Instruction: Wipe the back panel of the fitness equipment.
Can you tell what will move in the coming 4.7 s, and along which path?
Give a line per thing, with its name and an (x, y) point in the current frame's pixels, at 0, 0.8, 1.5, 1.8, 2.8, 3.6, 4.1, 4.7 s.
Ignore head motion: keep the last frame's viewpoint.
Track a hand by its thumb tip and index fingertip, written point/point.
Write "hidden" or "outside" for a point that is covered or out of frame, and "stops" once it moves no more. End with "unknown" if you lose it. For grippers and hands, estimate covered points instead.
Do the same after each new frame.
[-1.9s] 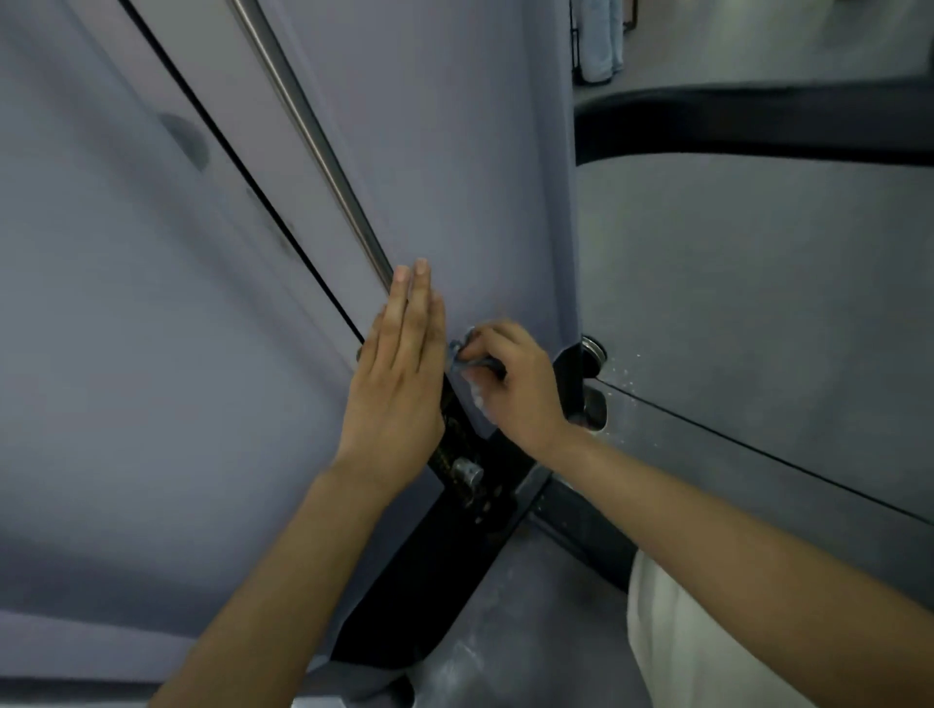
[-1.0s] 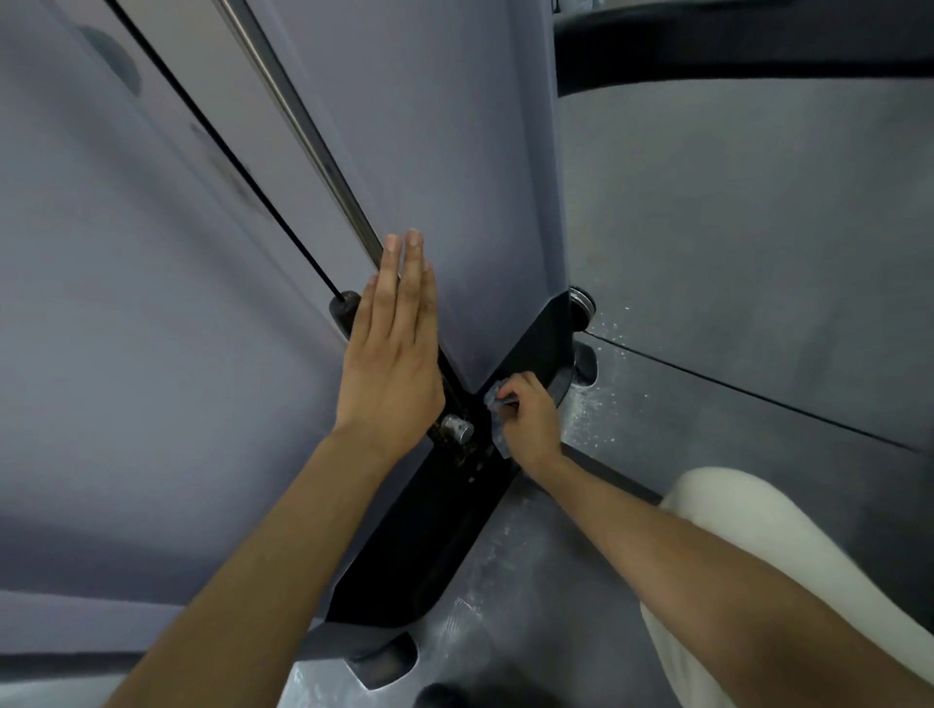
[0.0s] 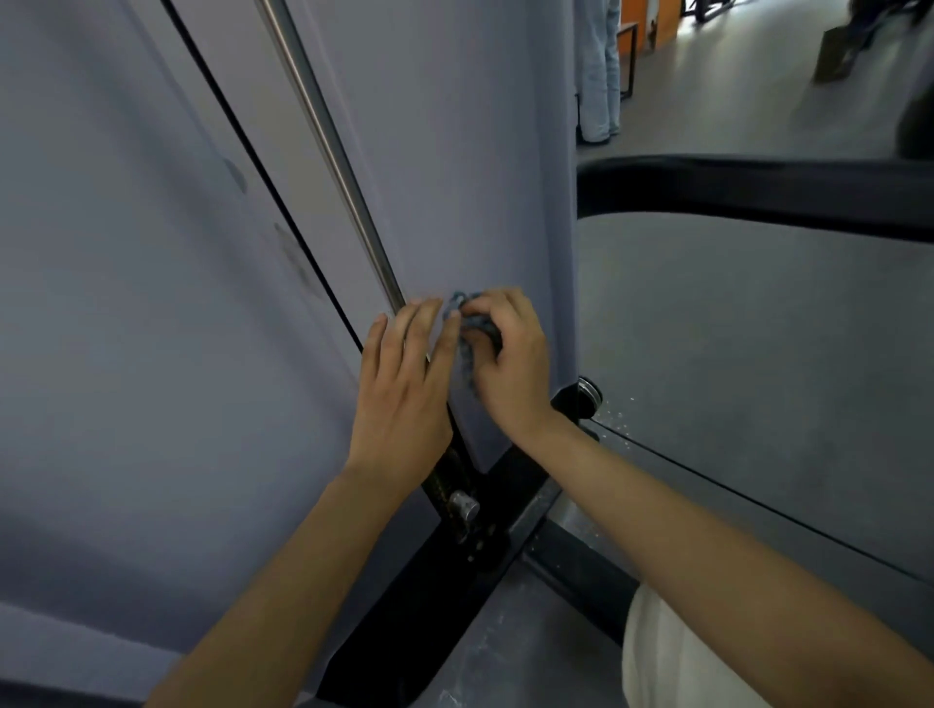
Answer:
small blue cloth: (468, 321) (417, 93) outside outside hidden hidden hidden outside
left hand: (422, 379)/(442, 308) (337, 145)/(348, 39) outside outside unknown
right hand: (472, 325)/(465, 316) (431, 121)/(426, 80) outside outside unknown

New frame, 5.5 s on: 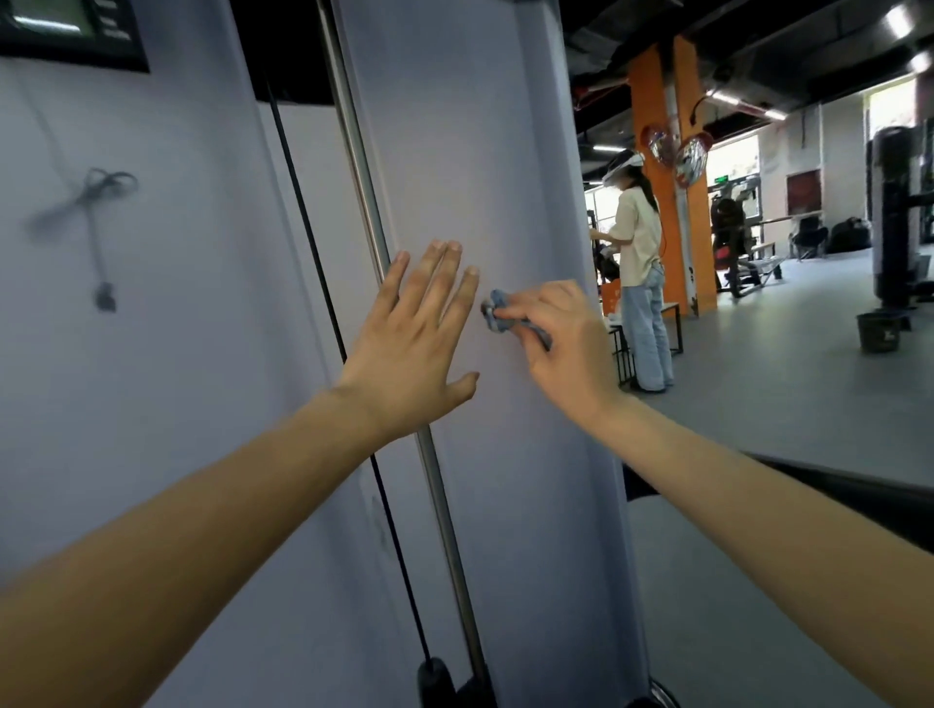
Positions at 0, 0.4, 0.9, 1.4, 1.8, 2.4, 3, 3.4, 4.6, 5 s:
small blue cloth: (501, 312) (515, 449) (546, 570) (560, 592) outside outside outside (581, 651) (547, 410) (551, 423)
left hand: (479, 365)/(468, 260) (486, 435)/(488, 344) (500, 535)/(504, 450) (508, 623)/(523, 549) (519, 638)/(529, 574) (525, 673)/(545, 621) (543, 663)/(552, 612) (547, 621)/(544, 571) (499, 431)/(500, 373) (485, 375)/(493, 310)
right hand: (515, 319)/(502, 310) (528, 452)/(518, 451) (554, 567)/(550, 570) (562, 595)/(558, 579) outside outside outside (576, 670)/(579, 648) (547, 431)/(550, 406) (552, 443)/(553, 416)

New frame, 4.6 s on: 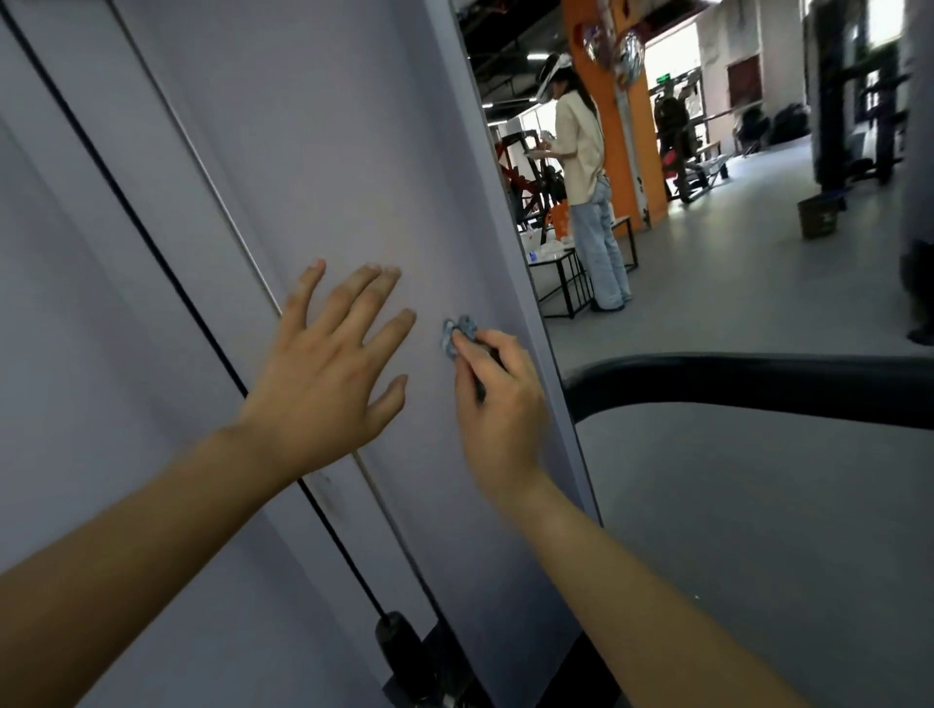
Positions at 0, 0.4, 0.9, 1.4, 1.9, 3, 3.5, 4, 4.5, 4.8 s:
small blue cloth: (458, 336) (466, 349) (333, 49) outside outside outside outside (344, 9) (386, 106) (444, 241)
left hand: (401, 367)/(396, 302) (372, 306)/(369, 227) (317, 185)/(292, 76) (317, 101)/outside (337, 104)/outside (344, 132)/outside (349, 151)/outside (369, 178)/(308, 42) (401, 264)/(360, 150) (414, 299)/(379, 193)
right hand: (462, 358)/(461, 330) (470, 371)/(466, 340) (348, 66)/(336, 40) outside outside outside outside (374, 20)/(354, 19) (404, 109)/(386, 105) (461, 250)/(442, 248)

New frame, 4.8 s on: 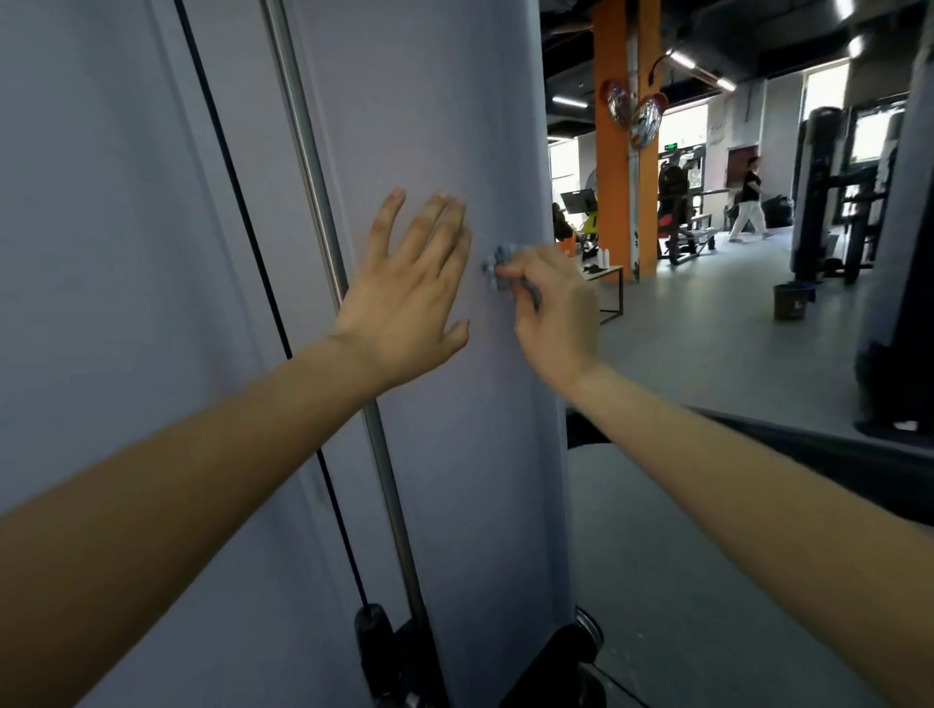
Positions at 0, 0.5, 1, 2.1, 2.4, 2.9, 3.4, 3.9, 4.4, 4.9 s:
small blue cloth: (504, 267) (513, 298) (539, 488) (546, 560) (550, 590) (541, 450) (522, 244) (518, 200) outside outside
left hand: (468, 314)/(460, 214) (487, 379)/(488, 291) (496, 467)/(506, 398) (509, 534)/(528, 471) (506, 530)/(527, 469) (499, 420)/(507, 359) (493, 337)/(493, 274) (481, 171)/(480, 76) (510, 170)/(498, 18) (515, 178)/(515, 26)
right hand: (517, 279)/(501, 273) (524, 310)/(515, 303) (552, 492)/(537, 491) (559, 564)/(550, 563) (570, 596)/(554, 594) (556, 466)/(545, 452) (540, 256)/(526, 244) (532, 209)/(520, 192) outside outside

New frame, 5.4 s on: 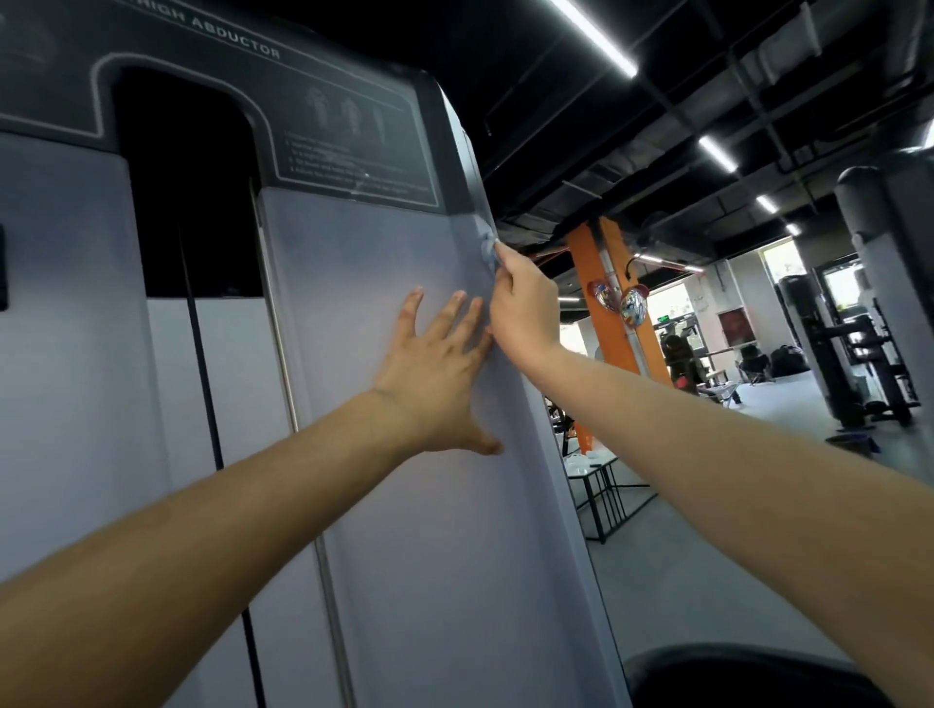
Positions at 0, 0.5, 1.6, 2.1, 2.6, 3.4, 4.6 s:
small blue cloth: (487, 245) (521, 336) (555, 460) outside outside outside outside
left hand: (508, 440)/(493, 312) (509, 449)/(487, 314) (551, 633)/(542, 515) outside/(602, 680) outside outside outside
right hand: (505, 268)/(493, 242) (535, 353)/(525, 333) (574, 487)/(557, 446) outside/(626, 690) outside outside outside

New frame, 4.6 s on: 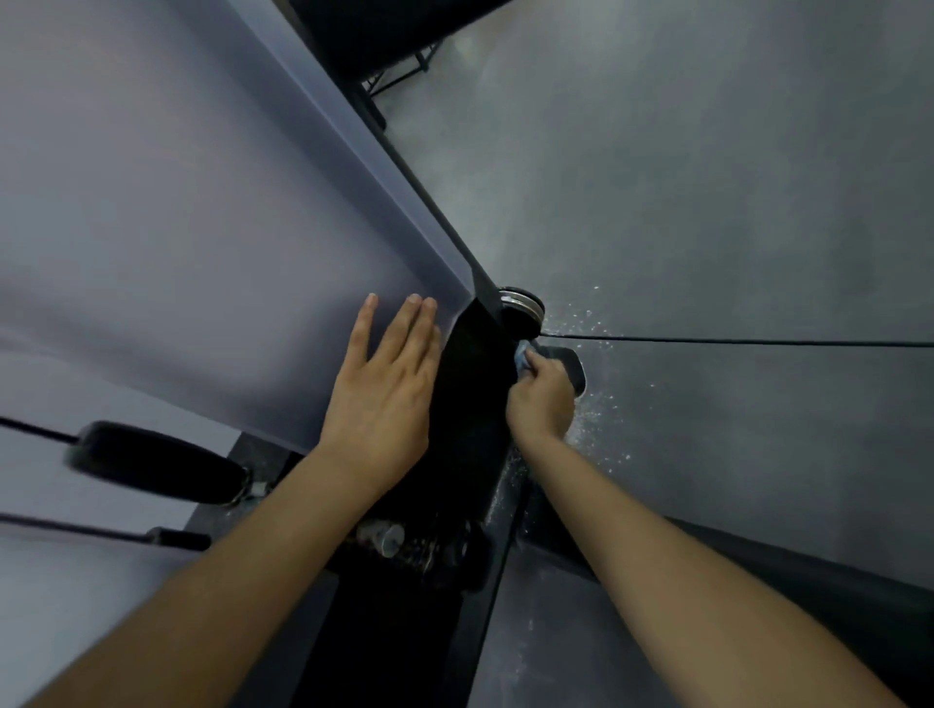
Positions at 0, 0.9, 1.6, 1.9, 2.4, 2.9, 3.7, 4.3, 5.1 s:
small blue cloth: (522, 356) (464, 318) (485, 352) (470, 341) (447, 328) (495, 376) (436, 354) (437, 373) (481, 409)
left hand: (429, 391)/(435, 315) (431, 397)/(427, 331) (432, 400)/(426, 334) (420, 399)/(420, 338) (420, 394)/(429, 319) (404, 420)/(403, 355) (397, 422)/(400, 354) (394, 424)/(398, 357) (378, 438)/(385, 386)
right hand: (530, 373)/(527, 351) (460, 326)/(460, 317) (488, 363)/(485, 345) (483, 367)/(478, 342) (461, 359)/(451, 329) (502, 392)/(493, 374) (450, 385)/(438, 346) (452, 405)/(437, 366) (488, 439)/(481, 398)

